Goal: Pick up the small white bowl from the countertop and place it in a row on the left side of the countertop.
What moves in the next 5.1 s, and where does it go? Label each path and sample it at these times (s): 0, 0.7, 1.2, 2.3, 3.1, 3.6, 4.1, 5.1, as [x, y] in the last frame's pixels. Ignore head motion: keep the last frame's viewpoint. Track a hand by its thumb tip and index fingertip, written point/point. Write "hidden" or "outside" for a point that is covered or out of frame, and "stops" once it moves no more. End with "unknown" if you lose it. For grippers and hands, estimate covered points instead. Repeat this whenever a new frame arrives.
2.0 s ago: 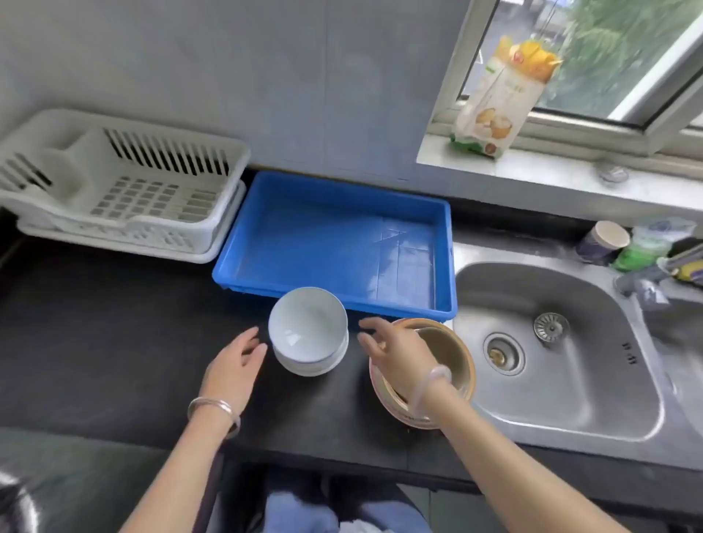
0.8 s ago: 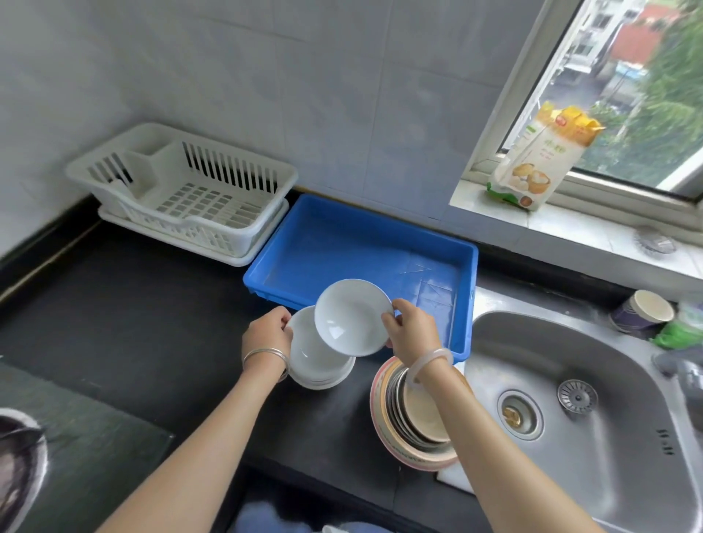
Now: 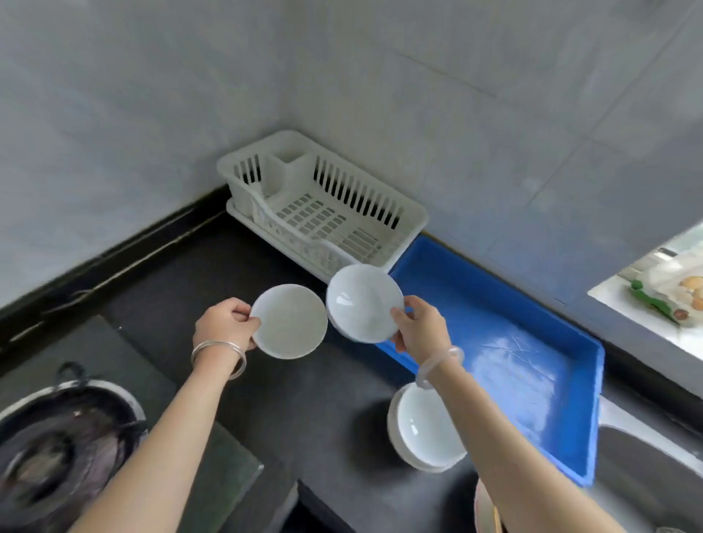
small white bowl: [365, 303] [246, 268] [233, 262] [208, 226] stops
small white bowl: [288, 321] [177, 287] [168, 282] [157, 258] stops
small white bowl: [431, 426] [431, 426] [431, 426] [431, 426] [431, 426] [431, 426] [428, 420] [493, 409]
left hand: [254, 320]/[256, 313] [154, 306]/[147, 301] [150, 302]/[143, 298] [147, 277]/[137, 275] [224, 307]/[226, 301] [392, 400]/[390, 385] [396, 409]/[397, 397] [402, 388]/[408, 390]
right hand: [397, 309]/[391, 309] [270, 276]/[272, 270] [249, 272]/[261, 269] [220, 242]/[230, 240] [302, 266]/[294, 268] [455, 408]/[454, 396] [475, 416]/[477, 412] [530, 421]/[533, 425]

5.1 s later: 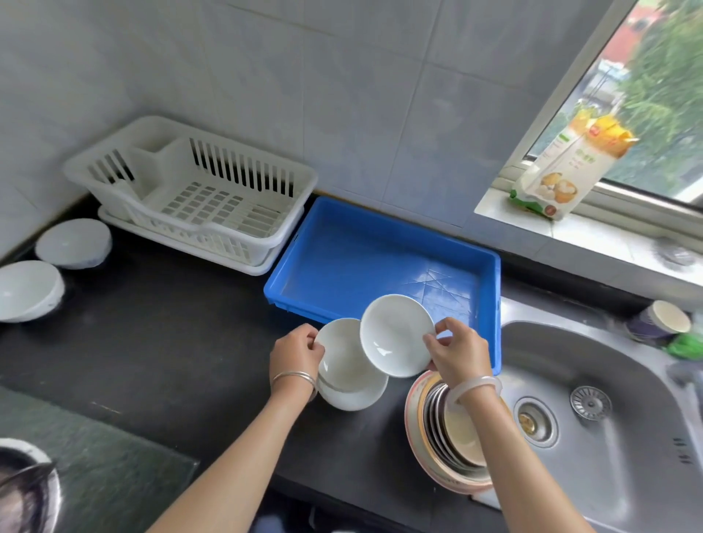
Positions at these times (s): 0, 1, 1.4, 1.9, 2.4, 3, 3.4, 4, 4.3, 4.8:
small white bowl: [398, 335] [197, 293] [153, 287] [148, 283] [132, 270] [122, 267] stops
small white bowl: [345, 354] [106, 343] [68, 334] [73, 329] [69, 322] stops
small white bowl: [354, 393] [354, 393] [354, 393] [354, 393] [354, 393] [354, 393] [354, 393] [354, 393] [350, 370] [368, 357]
left hand: [314, 343]/[320, 344] [70, 369]/[70, 357] [43, 361]/[37, 357] [52, 359]/[47, 353] [54, 349]/[48, 346] [51, 350]/[52, 346] [129, 352]/[131, 349] [315, 369]/[322, 353] [314, 376]/[317, 355] [319, 376]/[319, 360]
right hand: [428, 334]/[430, 337] [218, 285]/[221, 277] [176, 282]/[176, 275] [169, 286]/[175, 276] [152, 277]/[164, 267] [144, 266]/[157, 268] [207, 269]/[197, 272] [374, 365]/[385, 358] [384, 361]/[388, 354] [401, 350]/[399, 348]

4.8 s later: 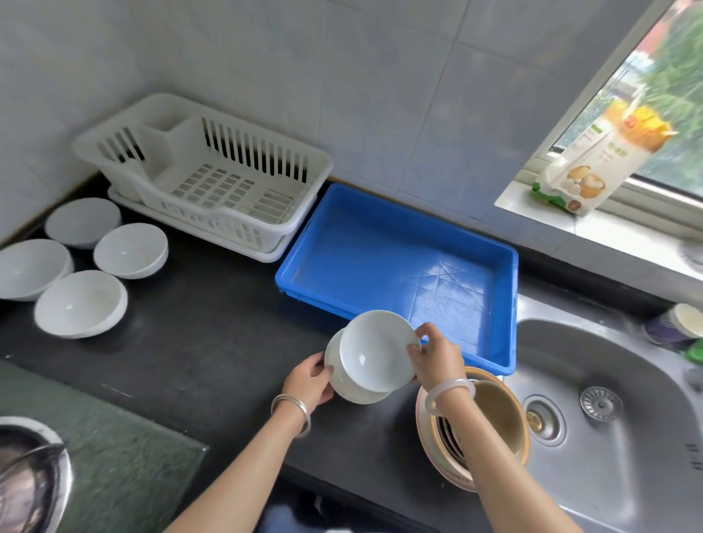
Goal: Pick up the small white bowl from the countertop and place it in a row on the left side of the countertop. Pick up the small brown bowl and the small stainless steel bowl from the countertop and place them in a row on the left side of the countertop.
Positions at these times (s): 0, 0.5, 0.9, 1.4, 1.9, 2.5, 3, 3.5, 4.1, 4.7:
small white bowl: [380, 351] [357, 326] [263, 303] [205, 283] [195, 282] [188, 279] stops
larger off-white bowl: [351, 379] [301, 351] [191, 348] [140, 346] [143, 345] [144, 342] [136, 341] stops
small brown bowl: [492, 420] [492, 420] [492, 420] [492, 420] [492, 420] [492, 420] [492, 420] [492, 420] [503, 429] [538, 417]
left hand: [330, 368]/[329, 351] [272, 370]/[267, 349] [161, 380]/[154, 364] [112, 380]/[99, 370] [118, 379]/[106, 367] [118, 375]/[107, 366] [153, 379]/[137, 377] [381, 372]/[382, 359] [464, 400]/[462, 385] [463, 390]/[465, 399]
right hand: [415, 345]/[413, 342] [390, 325]/[393, 322] [293, 295]/[295, 291] [236, 283]/[237, 276] [221, 290]/[227, 278] [214, 287]/[224, 275] [247, 293]/[246, 290] [460, 361]/[455, 356] [521, 417]/[525, 417] [552, 413]/[557, 414]

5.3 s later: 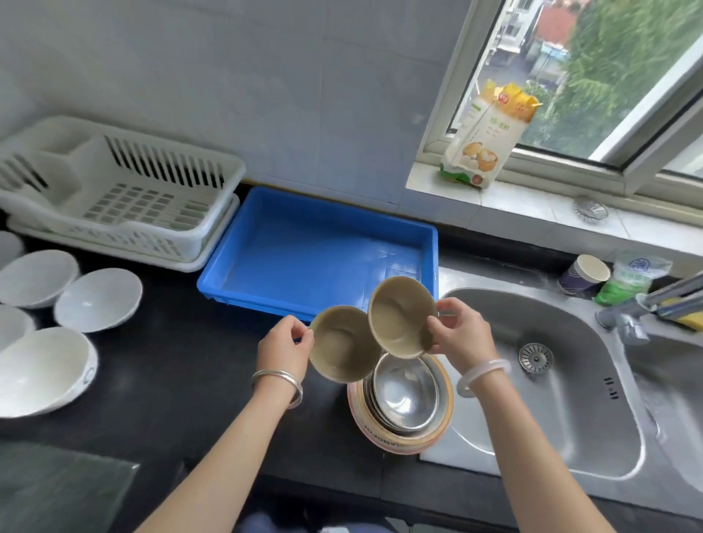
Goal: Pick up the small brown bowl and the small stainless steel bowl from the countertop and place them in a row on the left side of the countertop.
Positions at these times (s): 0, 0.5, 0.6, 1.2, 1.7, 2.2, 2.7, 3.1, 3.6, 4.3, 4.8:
small brown bowl: [403, 316] [232, 326] [202, 328] [161, 327] stops
small brown bowl: [344, 344] [173, 385] [148, 392] [126, 395] [131, 393] [121, 393] stops
small stainless steel bowl: [405, 390] [405, 390] [405, 390] [405, 390] [405, 390] [405, 390] [405, 390] [405, 391] [431, 380] [432, 348] [325, 333]
small stainless steel bowl: hidden hidden hidden hidden hidden hidden hidden hidden [397, 406] [387, 365] [266, 375]
left hand: [306, 329]/[307, 339] [128, 402]/[132, 406] [104, 417]/[107, 419] [85, 422]/[85, 422] [82, 417]/[89, 406] [117, 389]/[113, 378] [359, 370]/[361, 358] [374, 379]/[374, 363] [377, 371]/[375, 359] [358, 353]/[361, 353] [227, 389]/[224, 386]
right hand: [430, 319]/[428, 312] [268, 315]/[265, 312] [241, 315]/[235, 312] [192, 325]/[197, 316] [186, 320]/[192, 315] [240, 304]/[232, 310] [427, 366]/[419, 359] [422, 365]/[423, 360] [453, 363]/[459, 364] [457, 345]/[460, 344] [356, 327]/[359, 326]

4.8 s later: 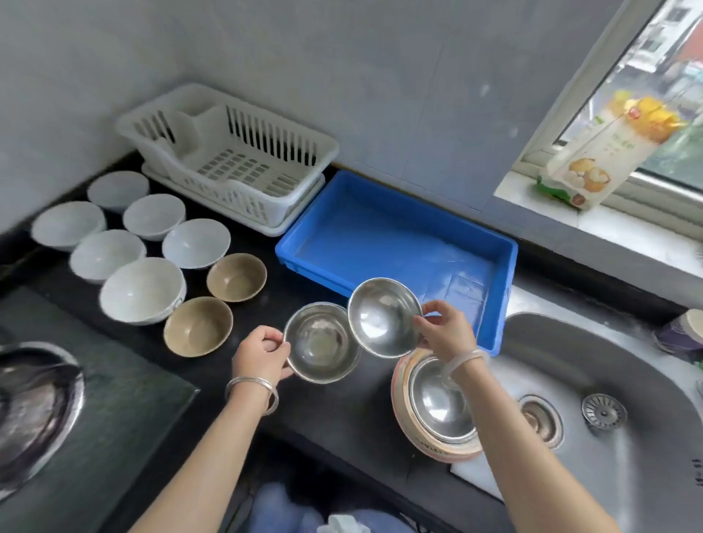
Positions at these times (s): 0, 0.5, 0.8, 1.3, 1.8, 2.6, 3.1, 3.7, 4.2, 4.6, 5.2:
small stainless steel bowl: [386, 318] [296, 307] [289, 306] stops
small stainless steel bowl: [322, 343] [253, 362] stops
small stainless steel bowl: [444, 399] [444, 399] [444, 399] [444, 399] [444, 399] [451, 399] [466, 398] [494, 396] [503, 397] [511, 397] [512, 361]
small stainless steel bowl: hidden hidden hidden hidden hidden hidden [455, 407] [455, 407] [455, 407] [463, 400] [457, 362]
left hand: [286, 345]/[285, 341] [218, 372]/[216, 366] [216, 373]/[214, 366] [214, 367]/[216, 353] [249, 348]/[251, 334] [417, 378]/[421, 355] [416, 375]/[418, 364] [419, 376]/[422, 357] [422, 377]/[423, 359] [428, 359]/[429, 351] [415, 325]/[419, 328]
right hand: [415, 321]/[419, 320] [325, 304]/[327, 300] [316, 305]/[319, 303] [316, 300]/[316, 301] [367, 303]/[359, 307] [474, 404]/[493, 398] [503, 396]/[503, 405] [530, 402]/[524, 413] [536, 404]/[529, 413] [542, 405]/[544, 420] [538, 367]/[533, 371]

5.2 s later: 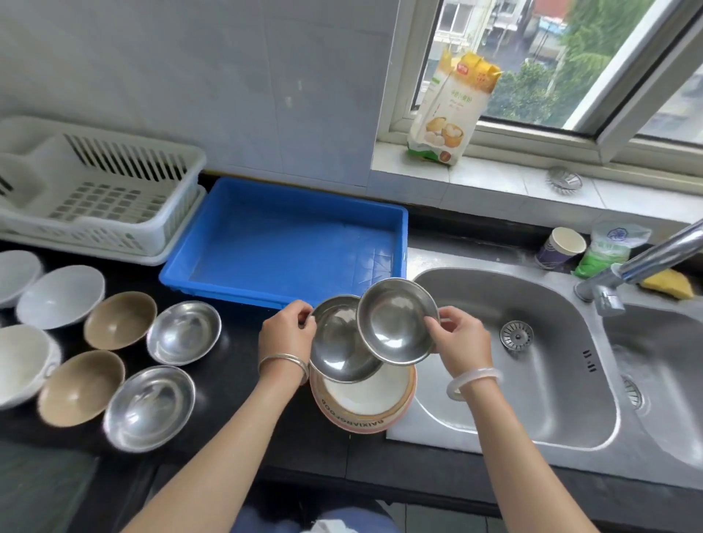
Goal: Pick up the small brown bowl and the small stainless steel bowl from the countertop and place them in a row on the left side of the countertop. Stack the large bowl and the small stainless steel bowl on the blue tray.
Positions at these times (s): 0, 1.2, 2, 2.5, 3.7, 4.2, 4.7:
small stainless steel bowl: [398, 321] [255, 342] [248, 343] stops
small stainless steel bowl: [343, 339] [225, 422] stops
large orange-rimmed bowl: [365, 381] [365, 381] [365, 381] [365, 381] [390, 363] [455, 427] [449, 425]
left hand: [310, 314]/[315, 316] [190, 415]/[186, 422] [185, 404]/[191, 390] [303, 362]/[302, 349] [342, 342]/[352, 344] [412, 396]/[413, 399] [410, 401]/[407, 391]
right hand: [427, 318]/[423, 324] [284, 328]/[281, 333] [281, 327]/[283, 320] [404, 368]/[408, 345] [442, 379]/[434, 368] [507, 457]/[498, 440] [493, 441]/[492, 432]

